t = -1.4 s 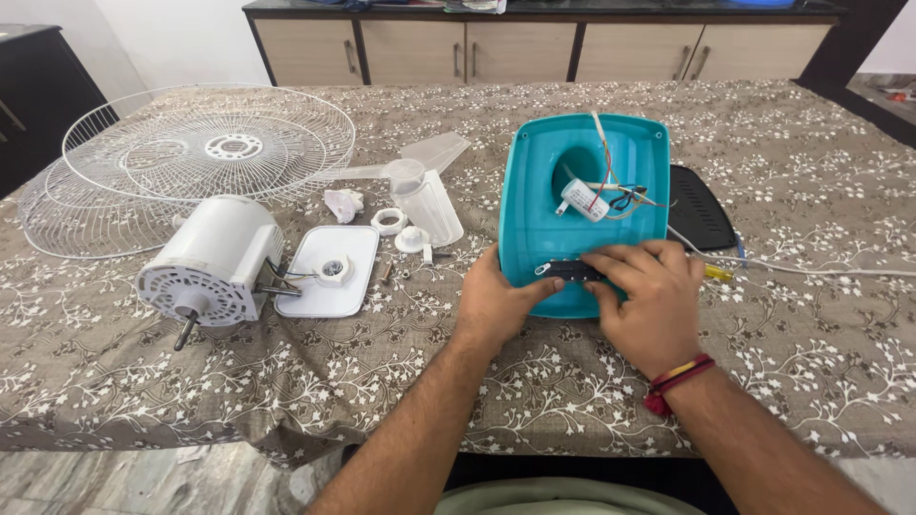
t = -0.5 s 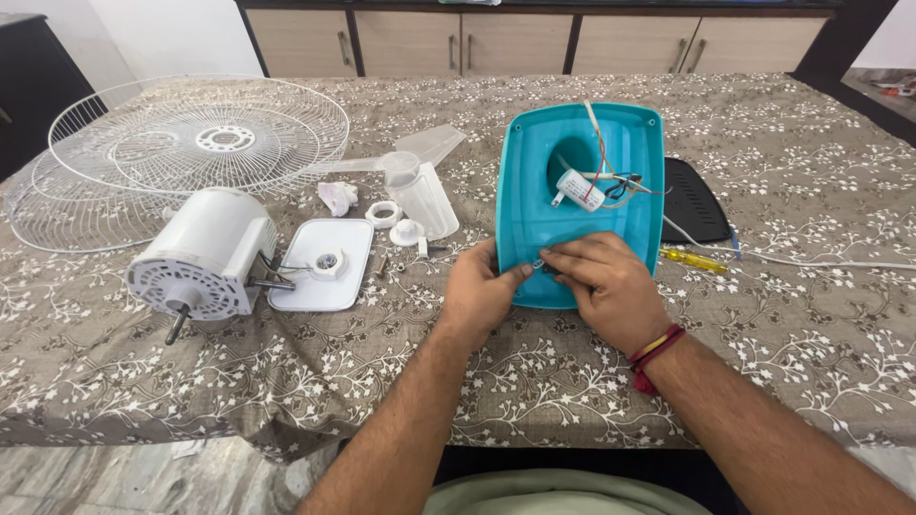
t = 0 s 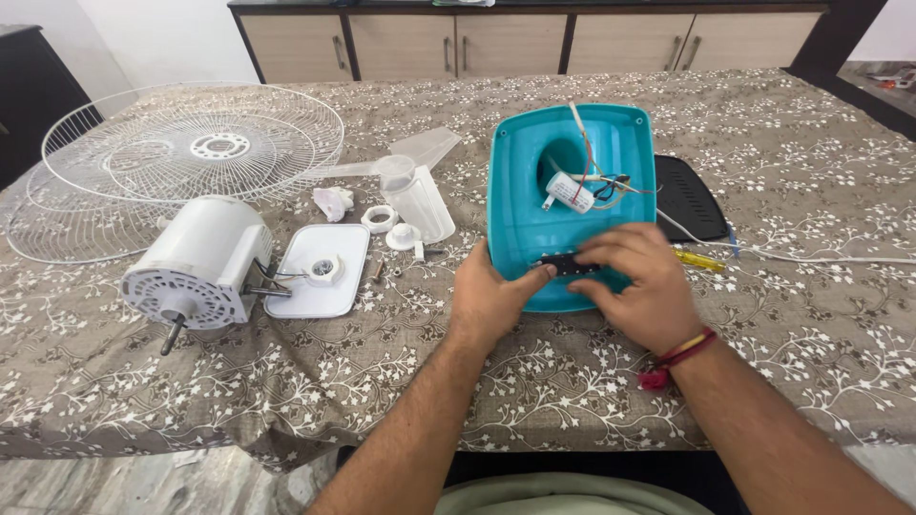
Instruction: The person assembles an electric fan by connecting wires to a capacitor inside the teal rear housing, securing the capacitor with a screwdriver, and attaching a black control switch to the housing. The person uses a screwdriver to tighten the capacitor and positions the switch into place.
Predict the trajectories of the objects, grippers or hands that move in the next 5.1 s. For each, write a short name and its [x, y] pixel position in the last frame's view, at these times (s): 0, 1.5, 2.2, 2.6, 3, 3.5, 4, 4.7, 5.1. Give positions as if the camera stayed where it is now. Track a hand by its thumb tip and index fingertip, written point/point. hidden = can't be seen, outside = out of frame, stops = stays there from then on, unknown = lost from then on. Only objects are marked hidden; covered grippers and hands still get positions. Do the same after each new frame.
left hand: [551, 271]/[517, 244] [405, 237]/[400, 233] [390, 248]/[387, 247] [467, 223]/[469, 219] [534, 263]/[530, 258] [522, 264]/[526, 265] [521, 264]/[528, 268] [513, 261]/[518, 259] [517, 264]/[518, 261]
right hand: [576, 286]/[583, 257] [563, 285]/[573, 270] [571, 283]/[576, 266] [579, 280]/[576, 262] [571, 280]/[577, 258] [568, 278]/[571, 256] [567, 271]/[563, 258] [568, 269]/[562, 261] [573, 276]/[566, 257]

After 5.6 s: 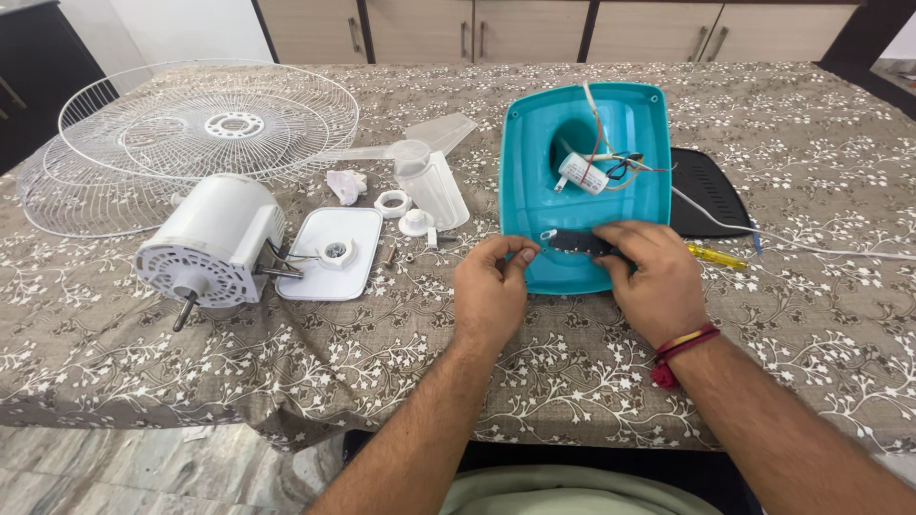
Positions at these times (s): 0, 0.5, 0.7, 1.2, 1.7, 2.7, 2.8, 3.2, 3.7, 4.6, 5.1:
teal plastic fan base housing: [585, 186] [584, 185] [587, 188] [592, 187] [594, 186] [599, 183] [599, 182] [597, 179] [536, 206] [543, 201] [536, 207]
black control switch: [584, 243] [579, 247] [583, 248] [584, 247] [584, 246] [595, 242] [594, 240] [590, 236] [518, 265] [520, 262] [518, 270]
left hand: [530, 253]/[535, 252] [531, 257]/[534, 254] [539, 258]/[541, 250] [533, 250]/[535, 250] [533, 251]/[535, 249] [568, 238]/[564, 231] [555, 235]/[553, 227] [549, 247]/[551, 239] [476, 262]/[479, 257] stops
right hand: [603, 260]/[599, 233] [602, 259]/[586, 237] [616, 261]/[603, 218] [596, 264]/[596, 231] [597, 266]/[594, 239] [606, 259]/[602, 224] [607, 256]/[603, 221] [607, 251]/[597, 223] [525, 292]/[518, 256] [519, 282]/[515, 253] [519, 285]/[513, 261]

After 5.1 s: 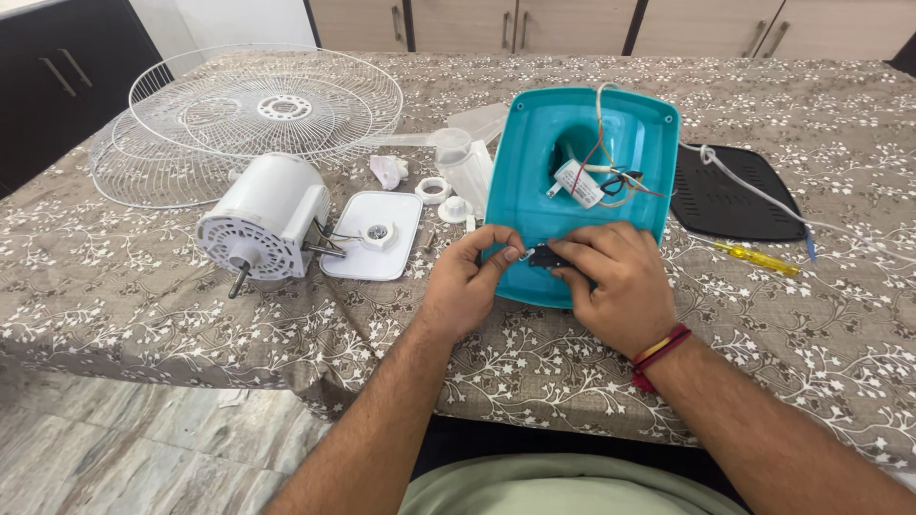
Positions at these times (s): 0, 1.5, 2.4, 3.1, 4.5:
black control switch: [558, 257] [566, 253] [566, 251] [569, 252] [576, 246]
left hand: [516, 252]/[521, 250] [522, 256]/[522, 252] [521, 255]/[523, 252] [523, 255]/[525, 250] [577, 273]/[582, 229]
right hand: [559, 272]/[555, 247] [580, 270]/[598, 209] [591, 269]/[602, 210] [594, 265]/[598, 210] [678, 239]/[671, 230]

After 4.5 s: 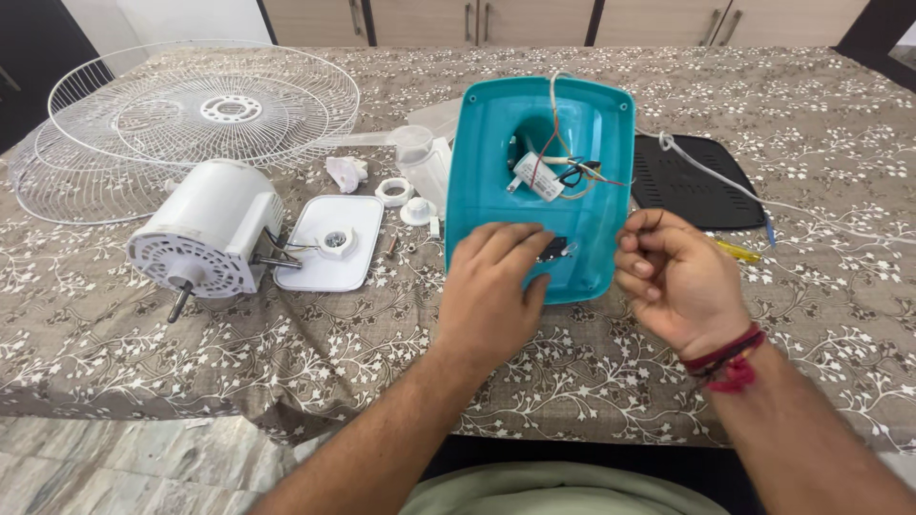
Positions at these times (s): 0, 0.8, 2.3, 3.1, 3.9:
left hand: [543, 276]/[546, 231] [563, 262]/[566, 235] [560, 266]/[569, 243] [505, 265]/[432, 185] [504, 267]/[467, 196]
right hand: [644, 236]/[637, 228] [597, 252]/[592, 249] stops

